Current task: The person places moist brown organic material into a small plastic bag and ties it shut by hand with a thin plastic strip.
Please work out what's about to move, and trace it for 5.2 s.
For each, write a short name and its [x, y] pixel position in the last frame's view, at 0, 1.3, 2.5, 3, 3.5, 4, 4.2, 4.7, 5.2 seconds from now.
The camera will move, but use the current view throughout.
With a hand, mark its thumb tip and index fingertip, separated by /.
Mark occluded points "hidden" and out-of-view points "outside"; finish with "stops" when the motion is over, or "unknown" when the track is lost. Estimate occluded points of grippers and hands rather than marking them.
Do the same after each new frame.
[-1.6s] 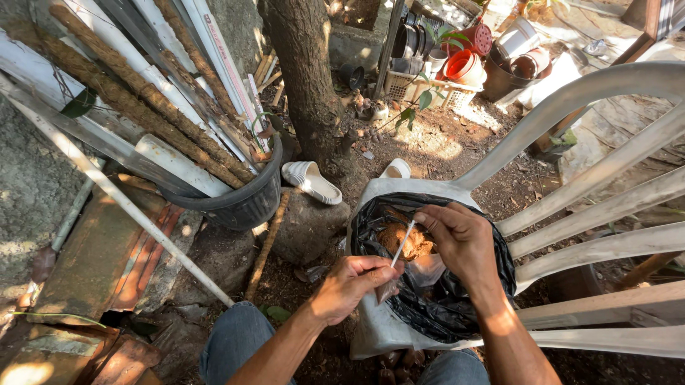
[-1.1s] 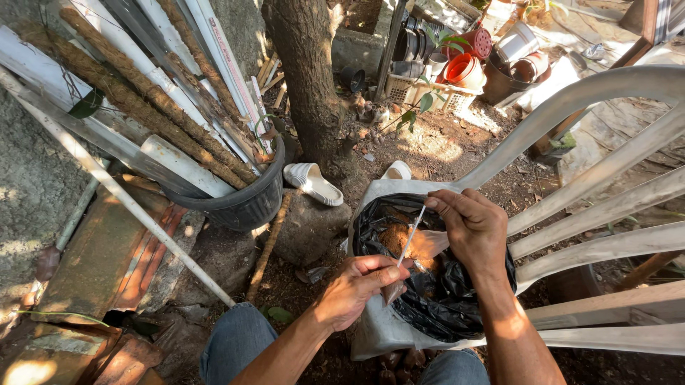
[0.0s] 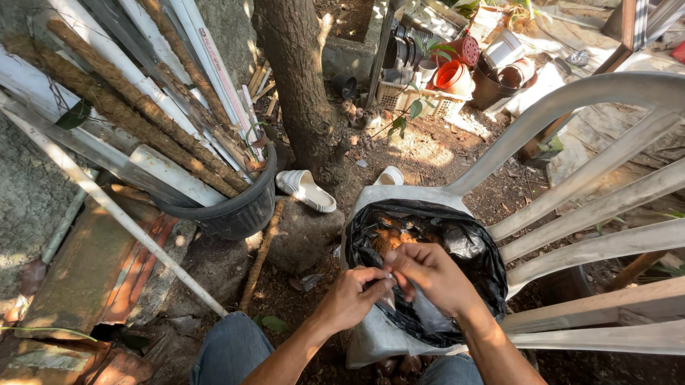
small clear plastic bag: [390, 282] [367, 273] [379, 260] [381, 253] [386, 260] [370, 272] [367, 270] [377, 264] [387, 260]
left hand: [388, 288]/[391, 286] [377, 289]/[380, 290] [374, 261]/[370, 262] [365, 249]/[361, 244] [367, 263]/[366, 264] [362, 272]/[360, 271] [363, 269]/[360, 267] [375, 264]/[375, 269] [381, 271]/[384, 279]
right hand: [394, 250]/[389, 270] [386, 299]/[391, 291] [387, 271]/[382, 271] [415, 267]/[397, 270] [401, 270]/[400, 253] [385, 270]/[383, 268] [385, 264]/[384, 261] [389, 249]/[388, 245] [401, 224]/[405, 221]

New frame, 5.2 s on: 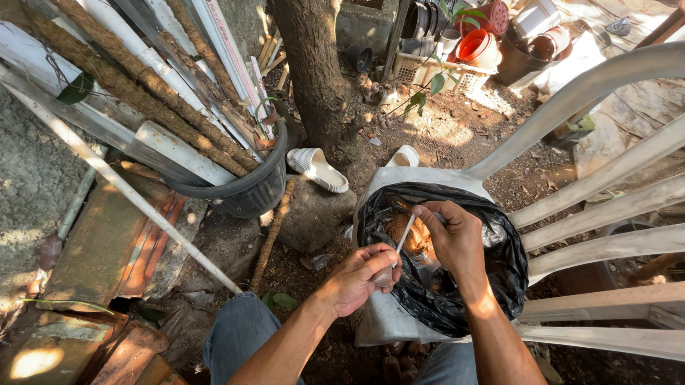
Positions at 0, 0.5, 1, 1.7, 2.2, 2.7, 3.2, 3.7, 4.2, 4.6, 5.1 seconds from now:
small clear plastic bag: [400, 246] [408, 240] [421, 239] [419, 251] [400, 238] [387, 253] [381, 265] [371, 265] [365, 262] [376, 244] [405, 231]
left hand: [394, 256]/[396, 265] [397, 259]/[399, 271] [407, 271]/[412, 283] [400, 287]/[402, 303] [322, 241]/[325, 243] [339, 257]/[331, 247] [377, 260]/[375, 259] [374, 268]/[366, 246] [353, 259]/[361, 262] [365, 242]/[375, 230] [402, 231]/[409, 225]
right hand: [416, 210]/[421, 206] [431, 199]/[436, 196] [449, 191]/[453, 186] [449, 194]/[450, 188] [459, 241]/[448, 238] [417, 254]/[396, 246] [388, 259]/[375, 256] [378, 259]/[375, 258] [402, 247]/[399, 241] [404, 241]/[402, 230] [409, 247]/[406, 236]

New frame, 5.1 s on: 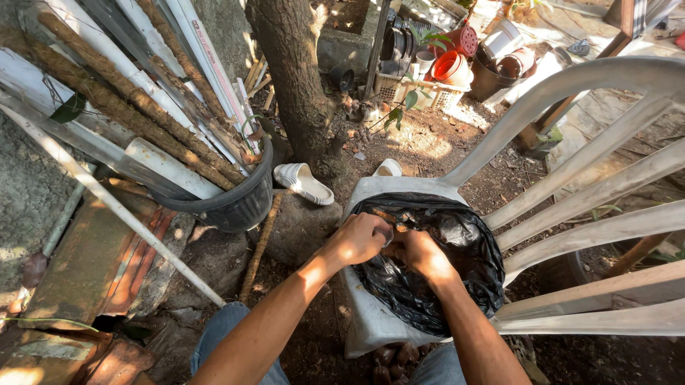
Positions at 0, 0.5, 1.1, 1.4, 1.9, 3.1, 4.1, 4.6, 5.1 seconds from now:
small clear plastic bag: [384, 235] [387, 233] [384, 230] [382, 229] [376, 229] [364, 237] [366, 247] [367, 245] [373, 234]
left hand: [381, 236]/[388, 230] [394, 248]/[386, 237] [387, 240]/[387, 232] [379, 236]/[383, 221] [370, 229]/[369, 210] [354, 227]/[357, 229] [379, 231]/[377, 235] [375, 228]/[377, 230] [369, 229]/[371, 220]
right hand: [391, 252]/[388, 242] [394, 229]/[389, 221] [390, 231]/[388, 200] [392, 222]/[390, 209] [382, 229]/[381, 220] [382, 249]/[381, 236] [385, 224]/[381, 216] [384, 230]/[384, 202] [379, 232]/[377, 225]

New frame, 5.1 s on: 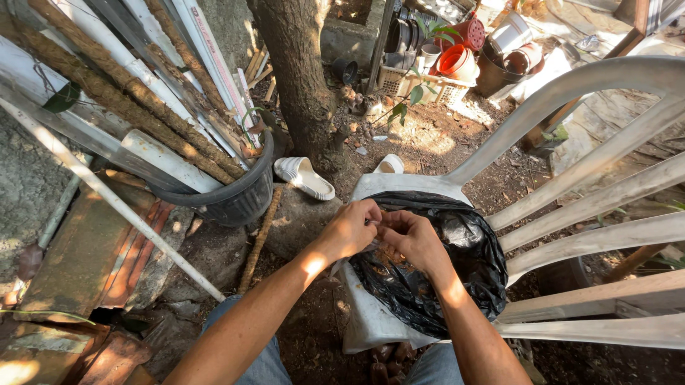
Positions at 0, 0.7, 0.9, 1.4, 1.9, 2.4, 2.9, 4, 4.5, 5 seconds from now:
small clear plastic bag: [376, 233] [353, 233] [348, 232] [330, 238] [334, 237] [330, 241] [326, 236] [339, 234] [341, 241] [350, 243]
left hand: [372, 228]/[374, 218] [347, 227]/[349, 209] [341, 219]/[341, 201] [334, 256]/[334, 223] [335, 257]/[339, 255] [345, 269]/[337, 237] [349, 268]/[343, 227] [343, 250]/[341, 243] [346, 254]/[350, 239] [354, 257]/[355, 250]
right hand: [382, 231]/[380, 224] [368, 229]/[366, 223] [356, 258]/[353, 238] [340, 242]/[335, 233] [341, 254]/[341, 236] [332, 252]/[326, 246] [337, 244]/[331, 238] [340, 250]/[338, 233] [344, 247]/[340, 238] [351, 239]/[350, 232]

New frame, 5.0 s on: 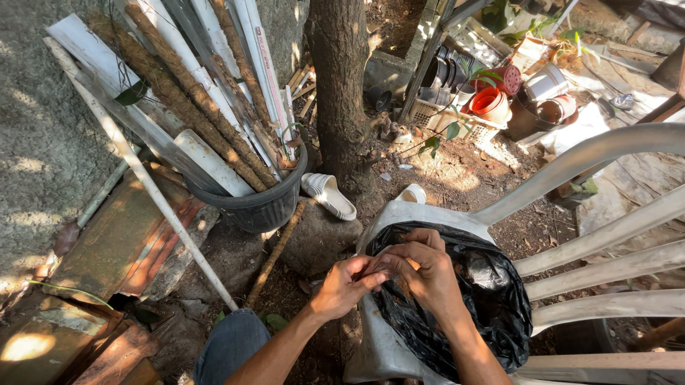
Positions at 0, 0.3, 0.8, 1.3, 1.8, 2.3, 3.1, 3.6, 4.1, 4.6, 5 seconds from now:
small clear plastic bag: [382, 264] [393, 261] [415, 262] [415, 264] [407, 265] [408, 249] [380, 250] [375, 253] [379, 258] [379, 258] [385, 251]
left hand: [383, 279]/[384, 271] [386, 272]/[380, 267] [408, 263]/[399, 256] [406, 249]/[394, 265] [407, 252]/[398, 260] [397, 251]/[398, 255] [392, 279]/[390, 243] [390, 278]/[379, 258] [375, 285]/[386, 265] [383, 285]/[374, 272] [378, 278]/[386, 255]
right hand: [386, 261]/[386, 253] [409, 252]/[406, 253] [435, 266]/[422, 259] [420, 268]/[412, 259] [412, 268]/[405, 262] [430, 264]/[425, 255] [396, 266]/[385, 254] [388, 268]/[384, 258] [383, 280]/[384, 269] [389, 258]/[384, 251] [391, 252]/[387, 244]

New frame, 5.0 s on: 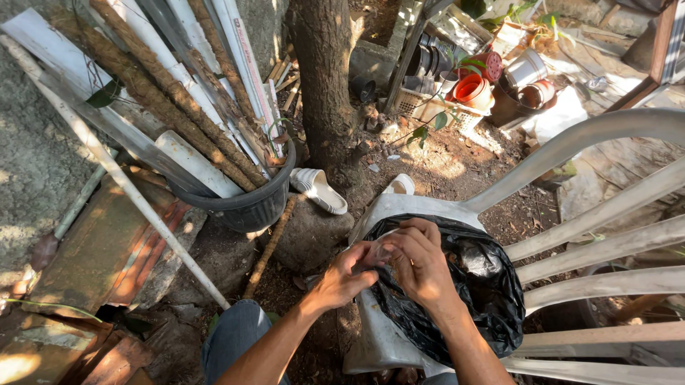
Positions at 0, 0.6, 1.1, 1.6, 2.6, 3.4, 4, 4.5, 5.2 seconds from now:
small clear plastic bag: [380, 251] [385, 254] [385, 257] [387, 261] [372, 262] [373, 264] [380, 260] [372, 264] [387, 265]
left hand: [374, 278]/[381, 254] [377, 276]/[381, 269] [377, 286]/[376, 274] [373, 285]/[373, 253] [384, 298]/[376, 263] [385, 294]/[377, 276] [381, 291]/[380, 279] [372, 280]/[374, 276] [368, 288]/[372, 281]
right hand: [386, 252]/[381, 244] [393, 263]/[392, 253] [394, 266]/[391, 254] [396, 267]/[392, 256] [371, 280]/[372, 270] [378, 285]/[375, 273] [388, 273]/[388, 267] [378, 271]/[379, 264] [396, 264]/[397, 252]

